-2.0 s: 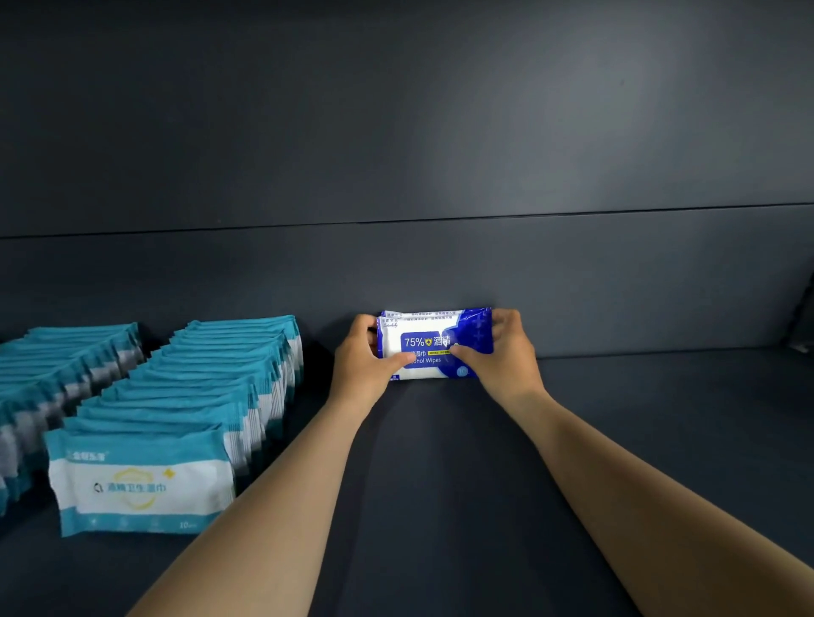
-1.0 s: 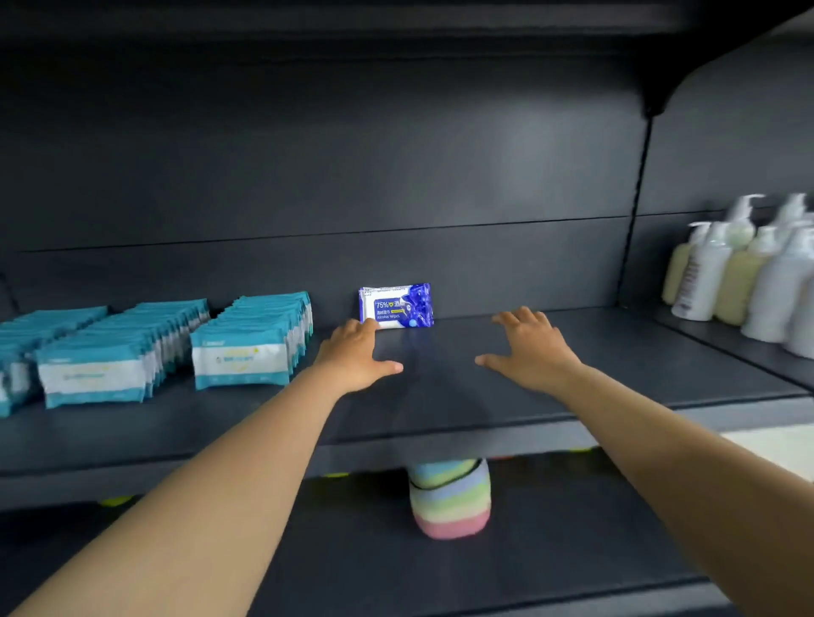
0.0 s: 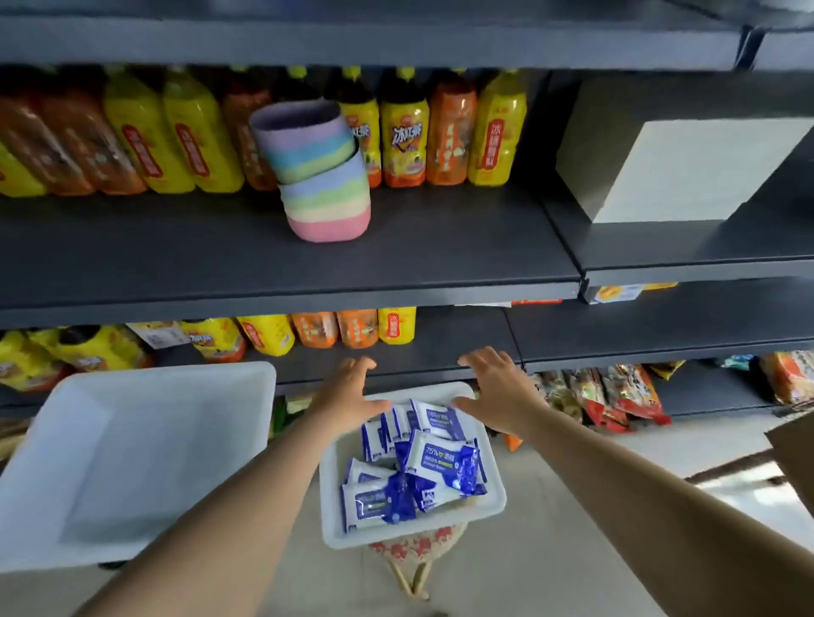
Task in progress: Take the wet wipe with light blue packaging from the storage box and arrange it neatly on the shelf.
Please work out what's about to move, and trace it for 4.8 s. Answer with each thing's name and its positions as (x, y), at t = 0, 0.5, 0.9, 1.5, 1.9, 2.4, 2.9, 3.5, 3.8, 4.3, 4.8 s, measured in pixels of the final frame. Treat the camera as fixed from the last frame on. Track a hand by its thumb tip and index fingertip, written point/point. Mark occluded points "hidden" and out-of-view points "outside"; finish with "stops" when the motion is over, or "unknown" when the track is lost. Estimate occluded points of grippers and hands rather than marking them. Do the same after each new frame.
blue and white wet wipe pack: (399, 424) (399, 424) (408, 420) (409, 426) (408, 424) (355, 410) (195, 207) outside outside outside outside
blue and white wet wipe pack: (444, 461) (444, 461) (440, 456) (445, 462) (445, 462) (426, 409) (305, 189) outside outside outside outside
left hand: (390, 398)/(372, 360) (404, 428)/(391, 422) (407, 417)/(397, 415) (409, 422)/(400, 424) (406, 427)/(398, 427) (339, 416)/(336, 410) (150, 227)/(161, 204) outside outside outside outside
right hand: (447, 393)/(457, 349) (446, 462)/(449, 430) (437, 468)/(448, 446) (445, 476)/(448, 454) (446, 469)/(450, 454) (434, 416)/(438, 409) (335, 190)/(361, 181) outside outside outside outside

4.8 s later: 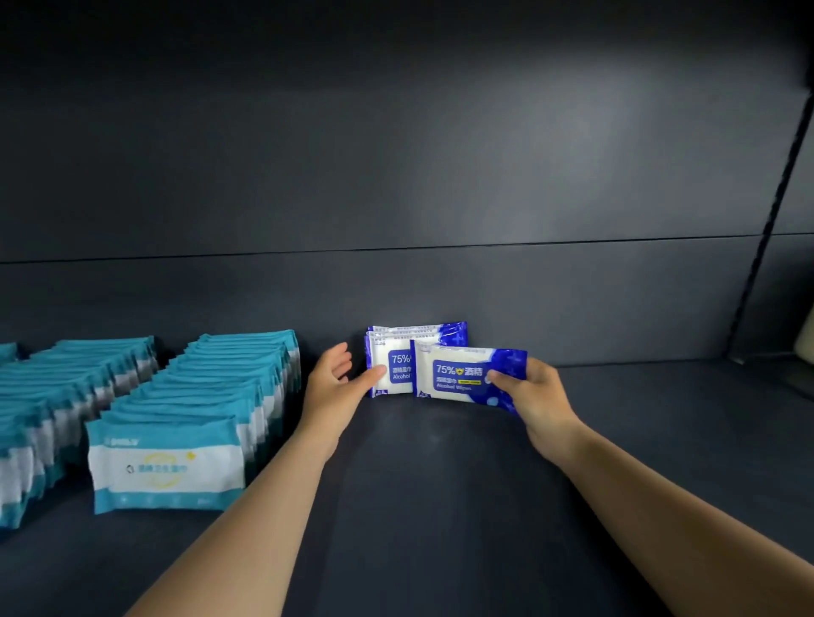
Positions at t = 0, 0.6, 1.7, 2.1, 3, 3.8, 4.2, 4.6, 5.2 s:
blue and white wet wipe pack: (469, 374) (415, 364) (416, 352) stops
left hand: (381, 368)/(347, 343) (396, 384)/(377, 350) (419, 442)/(387, 381) outside outside outside outside outside outside
right hand: (490, 374)/(489, 364) (424, 380)/(458, 334) (543, 432)/(576, 372) outside outside outside outside outside outside

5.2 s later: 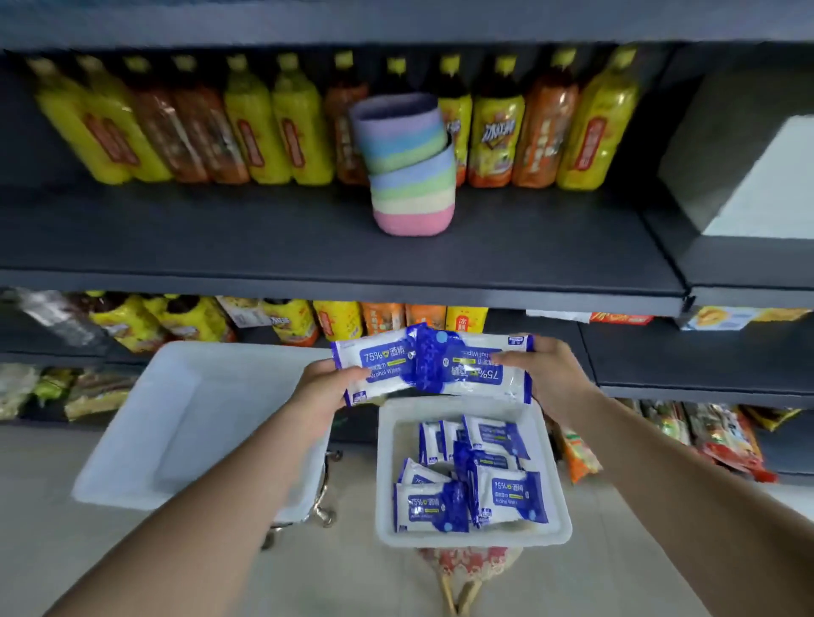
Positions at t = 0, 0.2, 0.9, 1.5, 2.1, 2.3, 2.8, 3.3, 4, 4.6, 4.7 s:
blue and white wet wipe pack: (379, 363) (313, 279) outside outside outside outside hidden hidden hidden hidden hidden
blue and white wet wipe pack: (477, 365) (446, 280) outside outside outside outside outside outside outside stops
left hand: (371, 378)/(369, 368) (302, 301)/(301, 286) outside outside outside outside outside outside outside (416, 279)/(426, 226) (427, 336)/(432, 294)
right hand: (487, 363)/(492, 361) (468, 271)/(478, 266) outside outside outside outside outside outside outside (499, 286)/(534, 218) (503, 338)/(530, 279)

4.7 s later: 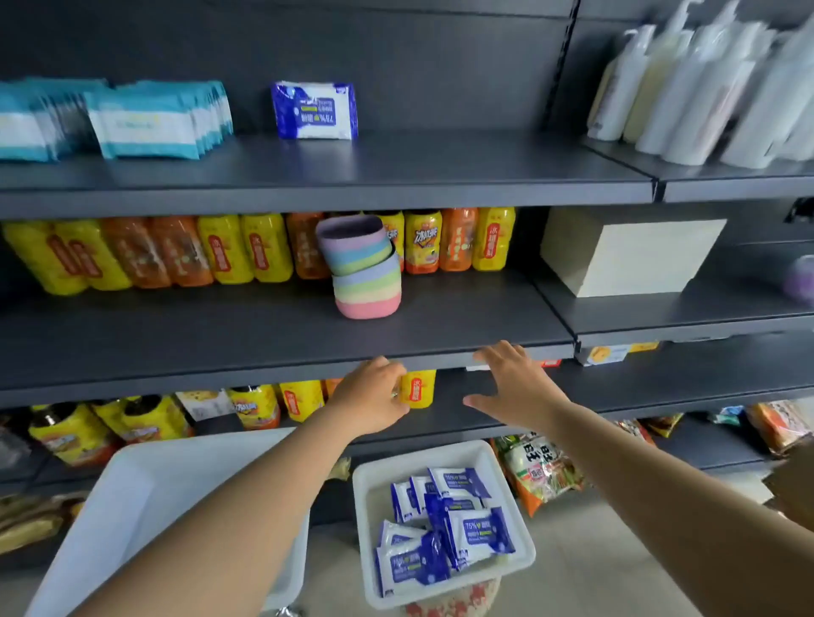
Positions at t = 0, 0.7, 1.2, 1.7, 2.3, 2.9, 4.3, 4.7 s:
blue and white wet wipe pack: (404, 500) (404, 500) (413, 501) (409, 505) (413, 499) (355, 430) (301, 124) (311, 115)
blue and white wet wipe pack: (480, 534) (480, 534) (480, 533) (482, 540) (475, 509) (417, 402) (364, 104) (365, 106)
left hand: (408, 399)/(405, 367) (421, 500)/(409, 499) (423, 483)/(411, 488) (417, 491)/(409, 497) (409, 490)/(404, 492) (340, 430)/(337, 421) (277, 117)/(278, 107) (289, 112)/(289, 102)
right hand: (462, 392)/(471, 349) (473, 526)/(466, 494) (478, 542)/(470, 514) (481, 544)/(474, 526) (479, 517)/(474, 504) (427, 406)/(431, 391) (384, 123)/(387, 109) (390, 130)/(391, 111)

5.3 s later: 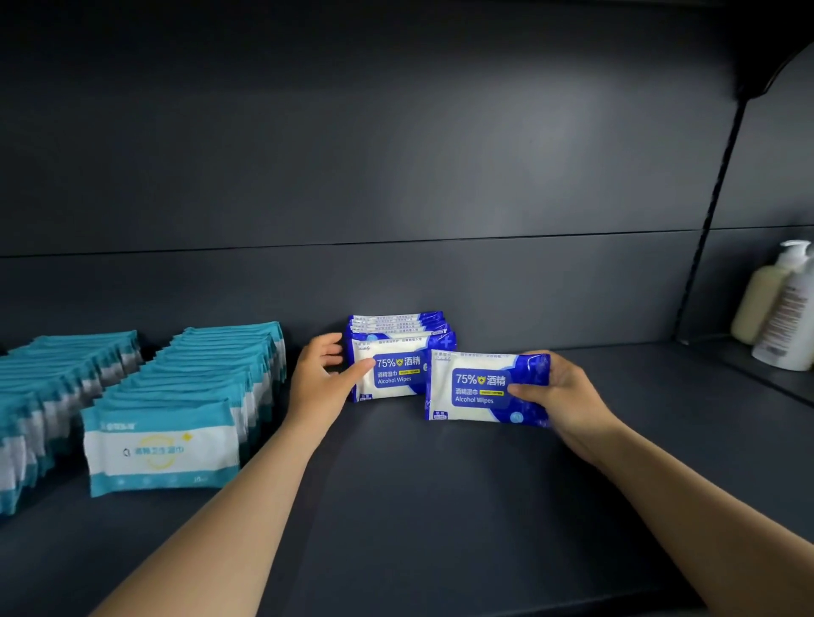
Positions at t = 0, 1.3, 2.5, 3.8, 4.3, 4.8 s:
blue and white wet wipe pack: (488, 387) (403, 361) stops
left hand: (369, 360)/(343, 333) (448, 488)/(410, 396) outside outside outside outside
right hand: (504, 385)/(512, 366) (586, 477)/(606, 391) outside outside outside outside

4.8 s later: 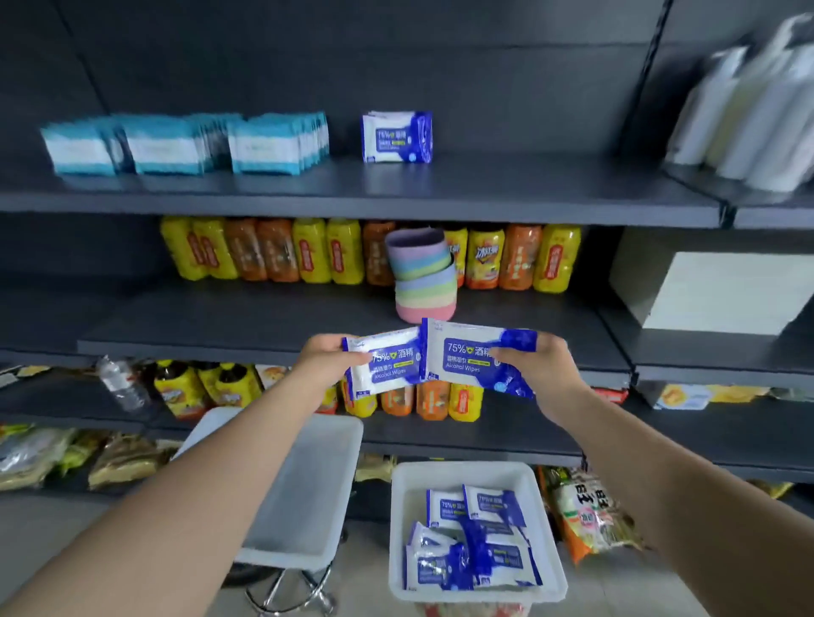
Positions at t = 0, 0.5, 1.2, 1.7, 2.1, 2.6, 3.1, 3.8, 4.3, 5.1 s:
blue and white wet wipe pack: (385, 361) (363, 136) (370, 140) (386, 137) (392, 139) hidden hidden hidden hidden hidden
blue and white wet wipe pack: (481, 356) (502, 122) (450, 147) (446, 143) (447, 146) (391, 137) (392, 139) (394, 136) (394, 136) hidden
left hand: (367, 359)/(367, 346) (339, 123)/(331, 107) (347, 135)/(346, 125) (368, 135)/(366, 123) (374, 131)/(365, 121) (378, 151)/(368, 126) (376, 146)/(359, 118) (431, 183)/(417, 144) (460, 395)/(447, 360) (440, 506)/(421, 493)
right hand: (487, 348)/(497, 342) (514, 111)/(525, 113) (462, 143)/(467, 140) (460, 140)/(460, 135) (460, 139)/(463, 138) (405, 133)/(416, 120) (409, 143)/(439, 115) (495, 191)/(512, 146) (522, 400)/(531, 357) (497, 498)/(496, 478)

